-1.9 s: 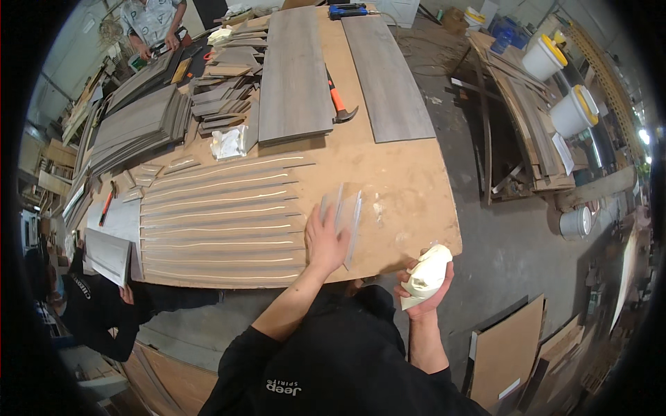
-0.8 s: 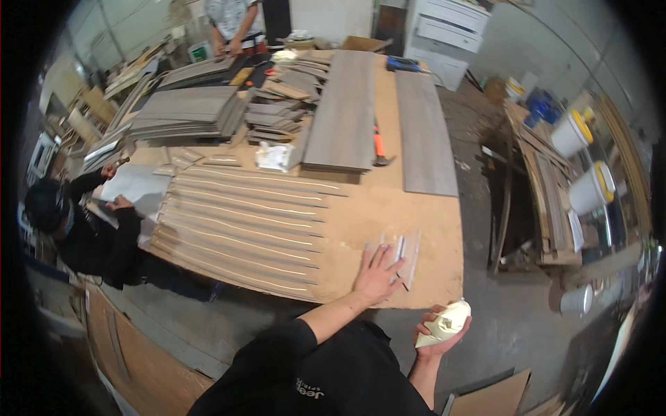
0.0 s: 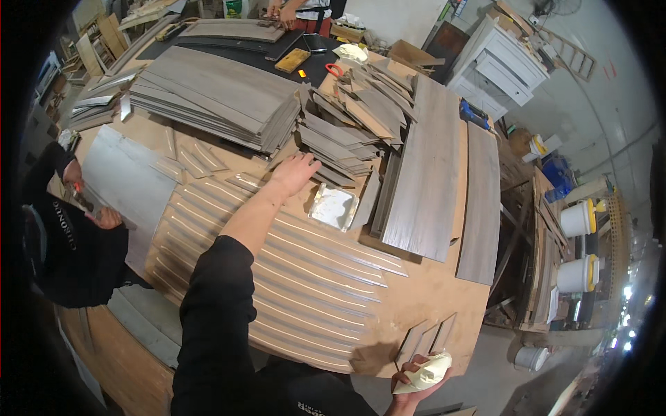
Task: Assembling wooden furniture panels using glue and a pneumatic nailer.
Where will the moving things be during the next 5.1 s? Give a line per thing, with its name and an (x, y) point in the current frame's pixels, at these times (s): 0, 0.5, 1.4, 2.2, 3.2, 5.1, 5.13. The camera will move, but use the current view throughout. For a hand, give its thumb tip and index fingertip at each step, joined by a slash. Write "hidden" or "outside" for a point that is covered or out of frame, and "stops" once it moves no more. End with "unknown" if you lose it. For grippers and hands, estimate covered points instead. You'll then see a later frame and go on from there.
cream plastic glue bag: (425, 372) (421, 374) (469, 373) (462, 371) (462, 372) (472, 325) (472, 326)
short mitered trim piece: hidden (338, 157) (423, 343) (428, 356) stops
short mitered trim piece: hidden (337, 155) (396, 331) (405, 342) stops
short mitered trim piece: hidden (337, 152) (389, 327) (382, 334) (375, 328) (389, 350) (389, 350)
left hand: (306, 177)/(315, 165) (316, 167)/(315, 154) (389, 341)/(381, 325) (377, 343)/(368, 333) (366, 333)/(369, 321) (430, 350)/(439, 333) (430, 350)/(439, 333)
right hand: (450, 369)/(440, 353) (445, 371)/(434, 355) (484, 366)/(476, 358) (479, 362)/(471, 355) (480, 365)/(471, 356) (475, 320)/(476, 317) (475, 320)/(476, 317)

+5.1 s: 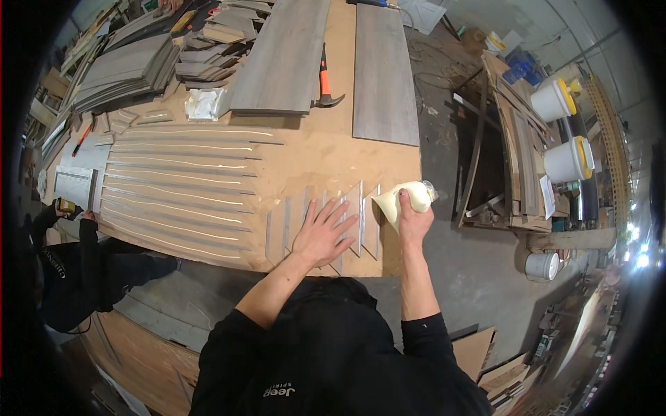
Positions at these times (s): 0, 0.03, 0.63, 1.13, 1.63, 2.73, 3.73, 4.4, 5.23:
cream plastic glue bag: (404, 201) (404, 201) (405, 246) (386, 200) (388, 236) (366, 254) (347, 223) (339, 210) (320, 240)
right hand: (403, 191)/(408, 189) (403, 192)/(408, 190) (403, 238)/(409, 236) (387, 188)/(394, 184) (392, 226)/(397, 224) (368, 246)/(377, 240) (351, 214)/(356, 210) (344, 202)/(351, 196) (321, 236)/(333, 227)

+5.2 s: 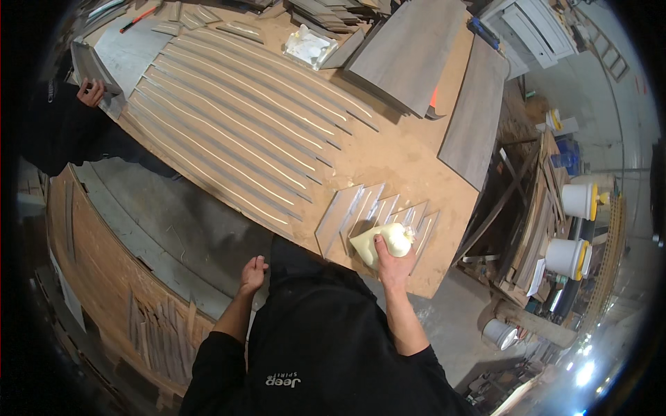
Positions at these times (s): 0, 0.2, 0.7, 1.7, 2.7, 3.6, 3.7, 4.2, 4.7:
cream plastic glue bag: (382, 242) (390, 235) (377, 215) (376, 247) (314, 29) (314, 44) stops
left hand: (261, 255)/(263, 262) (262, 256)/(264, 262) (261, 263)/(264, 270) (360, 277)/(358, 240) (316, 41)/(311, 30) (312, 280)/(306, 283) (336, 299)/(327, 301) (429, 323)/(426, 318) (493, 271)/(500, 255)
right hand: (377, 236)/(387, 231) (388, 228)/(396, 223) (374, 207)/(381, 204) (407, 232)/(374, 218) (306, 247)/(315, 238) (347, 281)/(350, 267) (366, 296)/(368, 281) (458, 329)/(460, 319) (499, 276)/(496, 270)

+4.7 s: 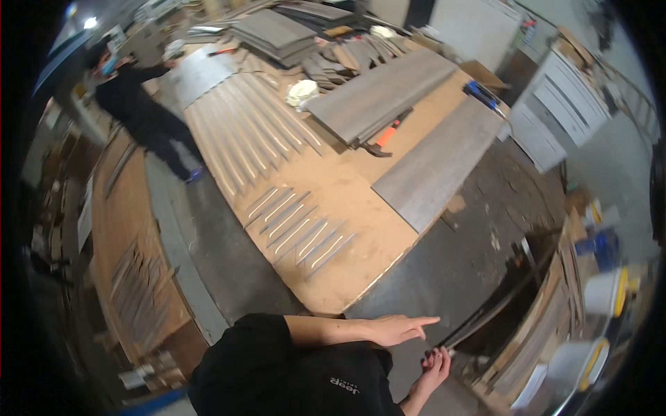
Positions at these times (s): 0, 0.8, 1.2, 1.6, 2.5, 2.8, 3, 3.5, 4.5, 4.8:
long gray wood-grain panel: (383, 94) (383, 94) (394, 87) (404, 106) (432, 151) (445, 161) (443, 163) (437, 165) (397, 101) (388, 98)
left hand: (420, 333)/(437, 317) (365, 129)/(349, 111) (366, 143)/(336, 131) (407, 184)/(388, 161) (391, 198)/(366, 205) (391, 219)/(366, 218) (392, 217)/(368, 213) (390, 231)/(367, 230) (356, 151)/(326, 148) (351, 137)/(325, 138)
right hand: (441, 353)/(443, 346) (471, 200)/(465, 195) (458, 146)/(451, 146) (429, 99)/(419, 106) (464, 144)/(463, 153) (478, 164)/(479, 172) (478, 143)/(474, 139) (479, 119)/(480, 111) (485, 112)/(483, 102) (480, 103)/(478, 94)

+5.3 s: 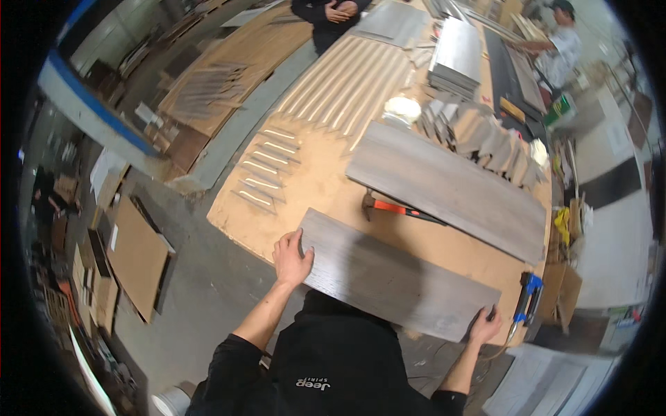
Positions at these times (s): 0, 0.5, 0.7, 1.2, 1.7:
long gray wood-grain panel: (395, 278) (381, 280) stops
long mitered trim strip: (310, 73) (310, 73) (307, 77) (308, 82) (278, 154)
left hand: (310, 250)/(299, 229) (297, 172)/(295, 158) (280, 127)/(278, 118) (273, 121)/(272, 117) (237, 233)/(240, 230)
right hand: (486, 308)/(496, 306) (457, 326)/(473, 321) (435, 334)/(448, 330) (407, 287)/(423, 281) (261, 165)/(253, 169)

